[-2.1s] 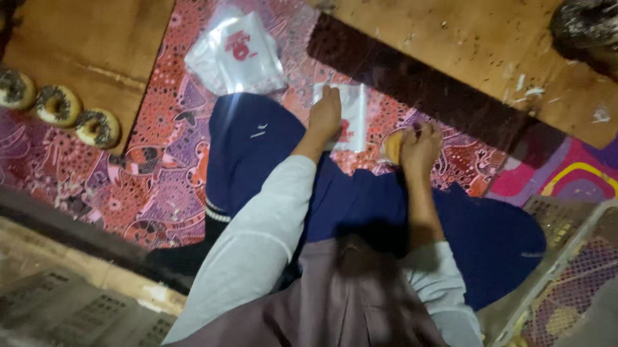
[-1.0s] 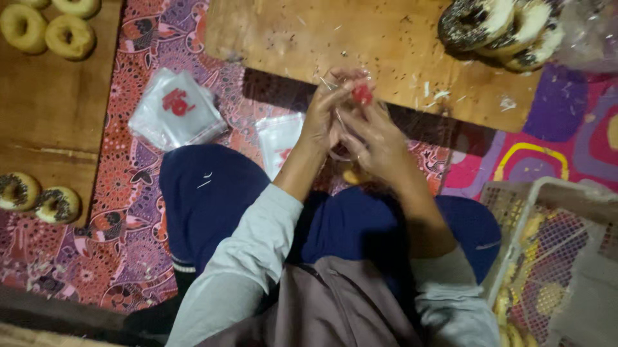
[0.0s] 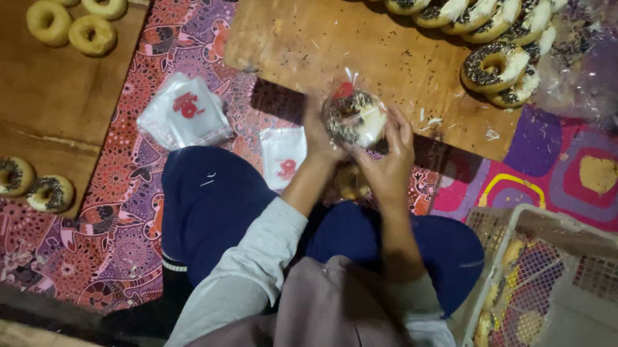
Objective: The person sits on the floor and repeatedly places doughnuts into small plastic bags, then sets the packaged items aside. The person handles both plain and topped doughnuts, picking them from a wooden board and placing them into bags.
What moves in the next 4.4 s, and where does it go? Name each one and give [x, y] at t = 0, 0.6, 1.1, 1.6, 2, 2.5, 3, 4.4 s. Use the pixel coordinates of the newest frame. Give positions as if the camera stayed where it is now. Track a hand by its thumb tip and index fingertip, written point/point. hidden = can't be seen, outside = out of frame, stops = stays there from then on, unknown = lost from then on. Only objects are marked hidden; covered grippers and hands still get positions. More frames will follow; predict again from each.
chocolate and cheese topped doughnut: [354, 119] [295, 122] [255, 132] [242, 185] [222, 246] [222, 235] [241, 221] [362, 188]
clear plastic bag with red logo: [352, 108] [302, 119] [265, 131] [248, 178] [231, 229] [230, 222] [246, 218] [362, 189]
clear plastic bag with red logo: [284, 157] [284, 157] [284, 157] [284, 157] [284, 157] [284, 157] [284, 157] [300, 135]
left hand: [312, 97]/[340, 87] [337, 191]/[339, 183] [281, 172]/[246, 163] [258, 219]/[253, 205] [204, 213]/[211, 206] [199, 223]/[204, 211] [212, 209]/[221, 207] [302, 146]/[290, 124]
right hand: [351, 141]/[381, 109] [311, 142]/[325, 113] [266, 152]/[276, 122] [261, 198]/[265, 166] [210, 234]/[205, 225] [266, 227]/[259, 200] [250, 194]/[243, 197] [310, 136]/[311, 130]

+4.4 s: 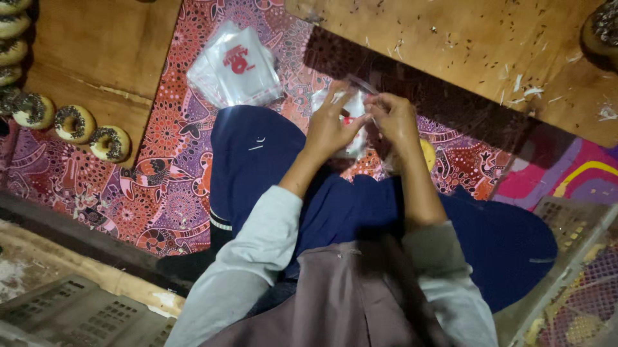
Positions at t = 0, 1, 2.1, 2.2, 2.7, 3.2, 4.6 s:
chocolate and cheese topped doughnut: [603, 31] [603, 31] [401, 136] [377, 131] [264, 233] [264, 226] [337, 174]
clear plastic bag with red logo: [355, 104] [464, 90] [399, 141] [379, 135] [261, 225] [275, 210] [339, 174]
left hand: [356, 117]/[347, 90] [429, 58]/[433, 37] [403, 175]/[396, 161] [394, 188]/[390, 177] [258, 184]/[268, 177] [255, 187]/[259, 180] [287, 161]/[285, 153]
right hand: [366, 106]/[367, 100] [585, 89]/outside [385, 137]/[409, 115] [371, 147]/[388, 127] [288, 207]/[294, 199] [302, 153]/[295, 131] [345, 157]/[344, 164]

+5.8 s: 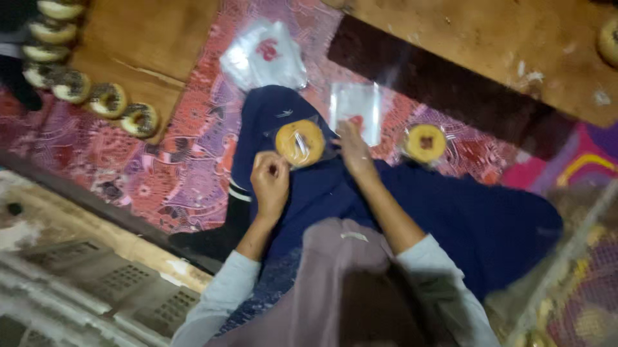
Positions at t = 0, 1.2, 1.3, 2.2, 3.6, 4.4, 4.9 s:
chocolate and cheese topped doughnut: [299, 143] [454, 151] [518, 195] hidden hidden hidden hidden
clear plastic bag with red logo: [301, 142] [453, 150] [517, 195] hidden hidden hidden hidden
chocolate and cheese topped doughnut: [609, 40] [609, 40] [609, 40] [609, 40] [609, 40] [488, 75] [504, 65]
clear plastic bag with red logo: [355, 113] [355, 113] [355, 113] [355, 108] [485, 51] [516, 50] [539, 60]
left hand: [284, 155]/[283, 162] [424, 131]/[431, 122] [426, 147]/[423, 135] [352, 99]/[349, 96] [453, 34]/[457, 24] [428, 47]/[464, 40] [496, 112]/[482, 76]
right hand: [338, 128]/[339, 125] [463, 156]/[480, 126] [531, 213]/[525, 197] [439, 144]/[438, 132] [572, 82]/outside [455, 100]/[522, 65] [477, 89]/[533, 59]

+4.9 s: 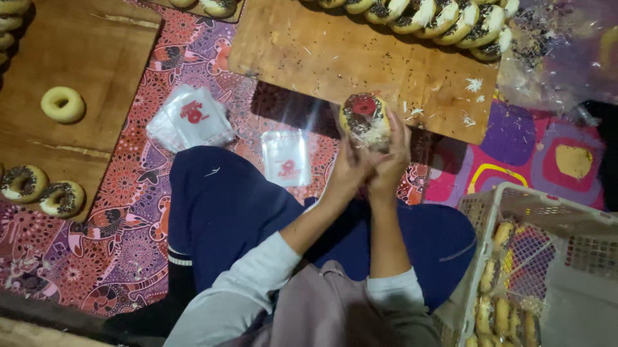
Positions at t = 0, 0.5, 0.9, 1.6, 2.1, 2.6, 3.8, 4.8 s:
chocolate and cheese topped doughnut: [365, 119] [328, 144] [273, 186] [235, 215] [240, 212] [244, 213] [233, 211] [213, 228]
clear plastic bag with red logo: [365, 120] [318, 155] [248, 198] [203, 223] [211, 214] [223, 215] [226, 203] [177, 237]
left hand: [376, 154]/[361, 125] [337, 207]/[333, 170] [259, 201]/[262, 193] [206, 216]/[214, 207] [215, 214]/[221, 207] [225, 218]/[228, 210] [201, 205]/[212, 201] [193, 210]/[207, 200]
right hand: [356, 138]/[389, 109] [331, 170]/[340, 126] [273, 173]/[272, 162] [264, 164]/[264, 162] [237, 191]/[241, 186] [244, 201]/[244, 192] [452, 78]/[450, 73] [216, 210]/[204, 205]

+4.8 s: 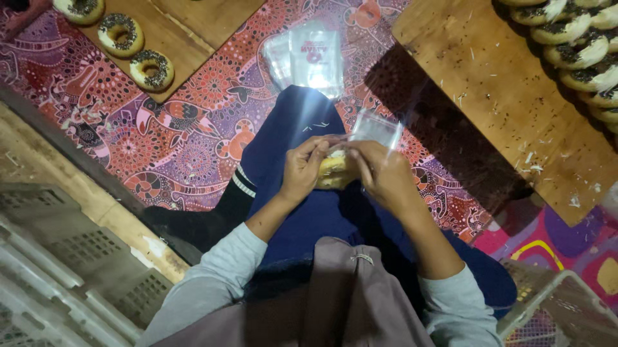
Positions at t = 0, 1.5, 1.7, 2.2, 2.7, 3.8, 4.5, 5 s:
chocolate and cheese topped doughnut: [334, 169] [354, 164] [365, 158] [342, 167] [352, 148] [425, 170] stops
clear plastic bag with red logo: [334, 164] [356, 164] [365, 158] [344, 165] [352, 148] [425, 170] stops
clear plastic bag with red logo: [377, 131] [377, 131] [377, 131] [377, 131] [377, 131] [436, 109] [460, 100] [390, 14]
left hand: [326, 142]/[338, 138] [335, 155]/[344, 147] [358, 157]/[364, 145] [319, 136]/[328, 142] [342, 154]/[338, 158] [415, 91]/[416, 86] [443, 115]/[441, 67] outside
right hand: [354, 155]/[347, 143] [396, 139]/[407, 112] [360, 198]/[378, 156] [367, 147]/[358, 154] [375, 155]/[377, 156] [443, 126]/[463, 112] [437, 106]/[454, 77] outside

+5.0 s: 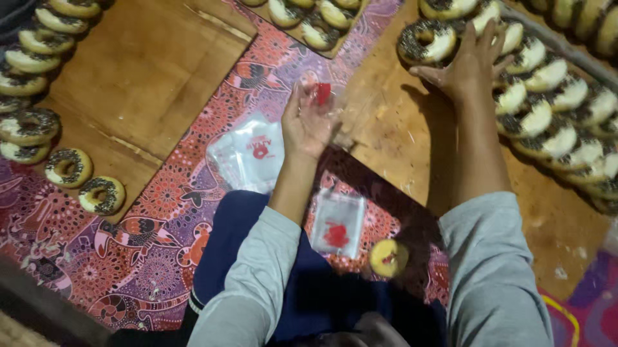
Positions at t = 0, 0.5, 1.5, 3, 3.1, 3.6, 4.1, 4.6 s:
chocolate and cheese topped doughnut: [427, 43] [371, 143] [318, 259] [281, 291] [278, 295] [382, 244] [415, 261] [415, 261]
clear plastic bag with red logo: [323, 111] [317, 110] [318, 274] [282, 296] [280, 300] [381, 245] [415, 261] [415, 261]
clear plastic bag with red logo: [337, 224] [337, 224] [337, 224] [337, 224] [337, 224] [346, 224] [356, 216] [391, 228]
left hand: [295, 89]/[309, 89] [288, 94]/[305, 90] [319, 279]/[325, 276] [249, 270]/[256, 271] [249, 275]/[252, 287] [349, 219]/[351, 213] [353, 220]/[357, 215] [370, 223]/[376, 214]
right hand: [415, 75]/[469, 28] [364, 166]/[391, 128] [327, 265]/[333, 229] [321, 259]/[313, 262] [314, 266]/[321, 273] [398, 234]/[397, 228] [369, 206]/[381, 198] [379, 223]/[382, 205]

